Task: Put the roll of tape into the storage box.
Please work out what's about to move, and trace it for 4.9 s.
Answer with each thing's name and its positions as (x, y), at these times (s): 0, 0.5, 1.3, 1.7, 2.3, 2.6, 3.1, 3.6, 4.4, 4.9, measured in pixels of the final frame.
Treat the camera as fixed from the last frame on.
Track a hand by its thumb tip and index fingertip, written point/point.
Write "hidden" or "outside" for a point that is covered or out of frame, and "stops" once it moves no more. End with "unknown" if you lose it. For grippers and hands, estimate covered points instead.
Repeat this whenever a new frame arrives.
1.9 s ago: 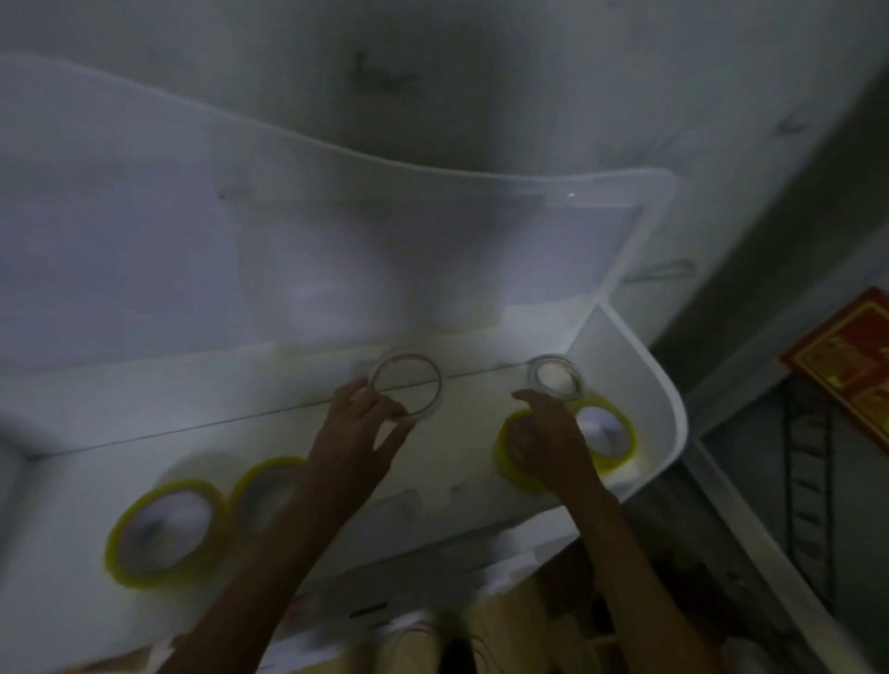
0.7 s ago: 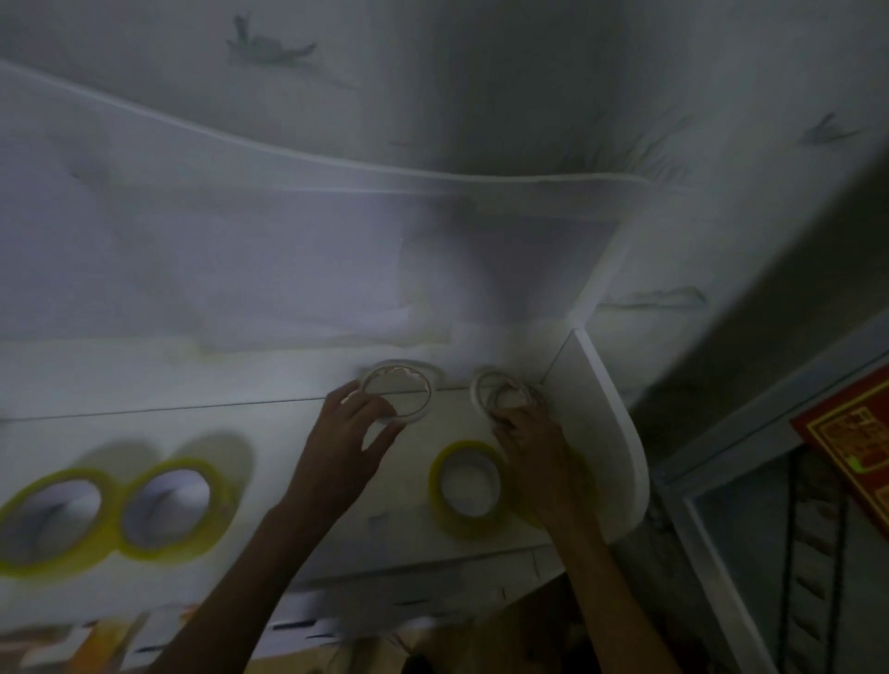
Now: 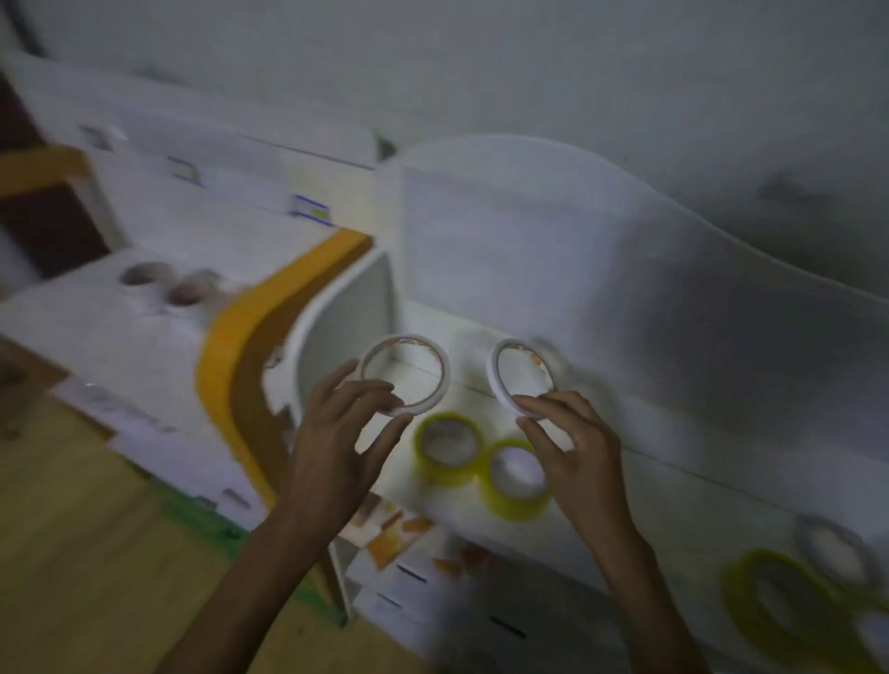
thin white tape roll: (404, 374) outside (49, 266) (127, 265) (134, 271) stops
thin white tape roll: (522, 378) (112, 337) (138, 270) (184, 283) (188, 294) stops
left hand: (406, 411)/(396, 407) outside (46, 279)/(47, 284) (112, 281)/(117, 271) (110, 284)/(122, 283) (93, 271)/(117, 251) (113, 347)/(151, 318) (274, 591)/(324, 556) (652, 573)/(669, 539) (741, 538)/(735, 506)
right hand: (526, 421)/(518, 404) (119, 376)/(105, 365) (136, 290)/(129, 277) (167, 293)/(178, 294) (167, 310)/(172, 299) (146, 295)/(161, 280) (150, 380)/(181, 358) outside outside/(808, 673) (868, 598)/(865, 584)

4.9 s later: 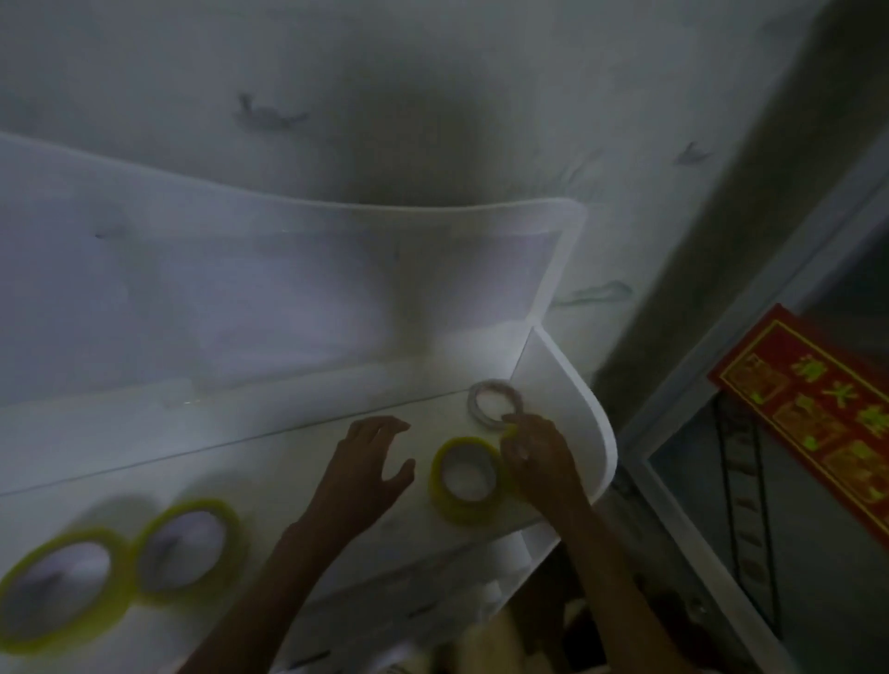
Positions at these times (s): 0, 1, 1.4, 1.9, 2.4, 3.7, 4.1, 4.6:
thin white tape roll: (495, 403) (439, 422) (443, 420) (469, 400) (467, 398) hidden hidden outside
thin white tape roll: (495, 409) (439, 427) (443, 425) (435, 426) (406, 437) hidden hidden hidden
left hand: (412, 462)/(405, 431) (400, 454)/(387, 430) (427, 457)/(414, 438) (431, 456)/(421, 447) (404, 467)/(390, 465) unknown
right hand: (506, 438)/(507, 424) (463, 428)/(456, 425) (470, 440)/(468, 436) (488, 429)/(489, 420) (483, 429)/(487, 423) unknown

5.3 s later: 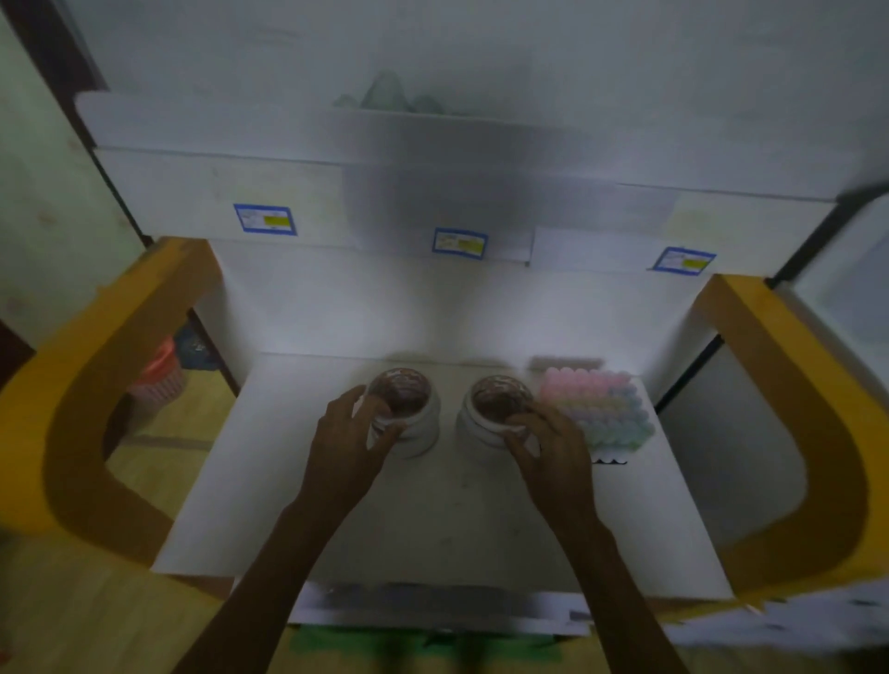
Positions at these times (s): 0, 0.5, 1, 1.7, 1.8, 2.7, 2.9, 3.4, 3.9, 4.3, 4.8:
yellow packing tape roll: (880, 478) (880, 478) (880, 478) (880, 478) (880, 478) (881, 473) (888, 479) outside outside outside (298, 646)
yellow packing tape roll: outside outside outside outside outside outside outside outside outside outside (465, 537)
left hand: (401, 425)/(381, 405) (426, 429)/(415, 395) (720, 535)/(709, 462) outside outside outside outside outside outside outside outside/(322, 673)
right hand: (511, 434)/(514, 426) (523, 433)/(536, 408) (818, 521)/(823, 471) outside outside outside outside outside outside outside (494, 587)/(499, 562)

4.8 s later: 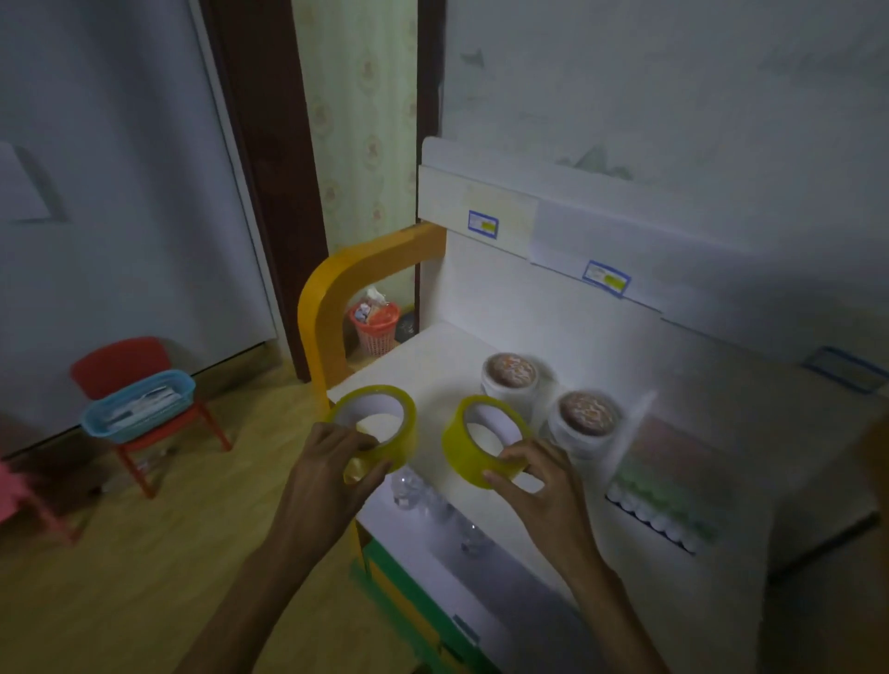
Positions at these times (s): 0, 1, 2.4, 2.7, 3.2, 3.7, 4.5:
yellow packing tape roll: (371, 428) (404, 349) (418, 355) stops
yellow packing tape roll: (488, 439) (450, 394) (466, 382) stops
left hand: (387, 463)/(373, 451) (404, 363)/(401, 362) (430, 382)/(443, 364) (490, 452)/(519, 430) outside unknown
right hand: (487, 475)/(501, 470) (432, 409)/(433, 415) (462, 397)/(491, 386) (537, 482)/(582, 469) outside unknown

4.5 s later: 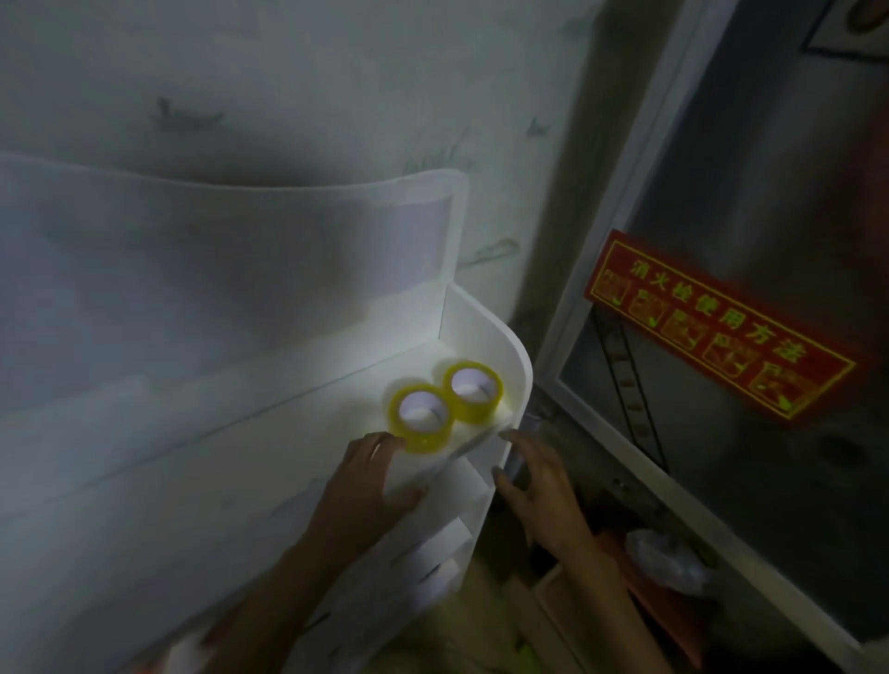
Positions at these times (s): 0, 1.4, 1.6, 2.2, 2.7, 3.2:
yellow packing tape roll: (421, 416) (394, 426) (341, 449) outside hidden hidden
yellow packing tape roll: (474, 391) (470, 391) (433, 398) outside hidden hidden
left hand: (423, 486)/(403, 447) (423, 442)/(404, 449) (374, 472)/(353, 477) unknown
right hand: (491, 467)/(498, 433) (473, 417)/(478, 406) (438, 428)/(442, 415) outside unknown

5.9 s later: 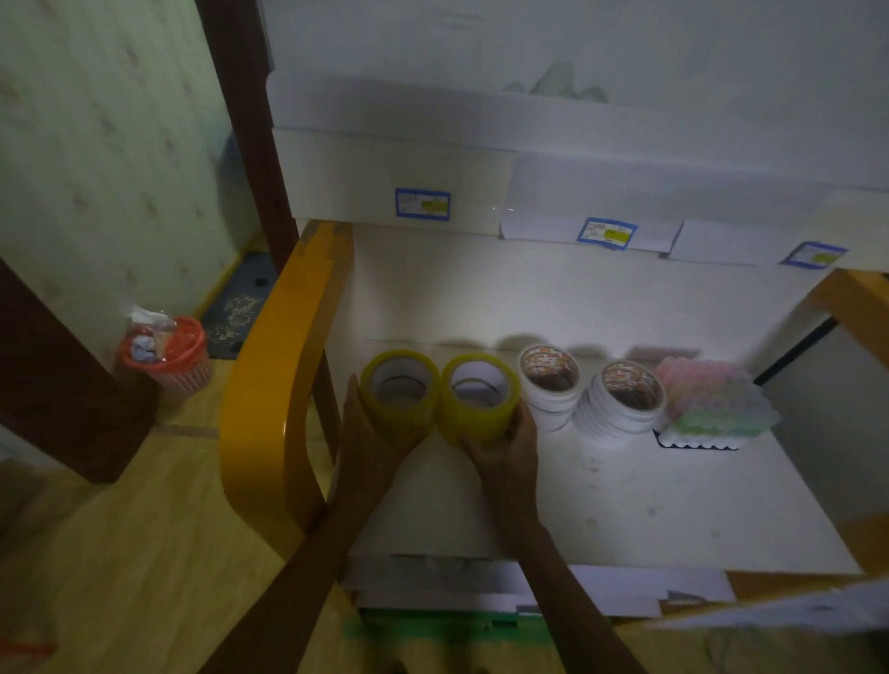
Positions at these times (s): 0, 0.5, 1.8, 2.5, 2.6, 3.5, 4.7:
left hand: (427, 420)/(354, 375) (425, 420)/(355, 378) (593, 459)/(545, 392) (579, 411)/(534, 373) (580, 415)/(530, 383) (586, 406)/(553, 370) (573, 425)/(517, 377)
right hand: (458, 428)/(512, 394) (456, 429)/(506, 387) (619, 441)/(678, 399) (608, 425)/(651, 379) (608, 423)/(652, 379) (608, 414)/(647, 374) (604, 425)/(637, 376)

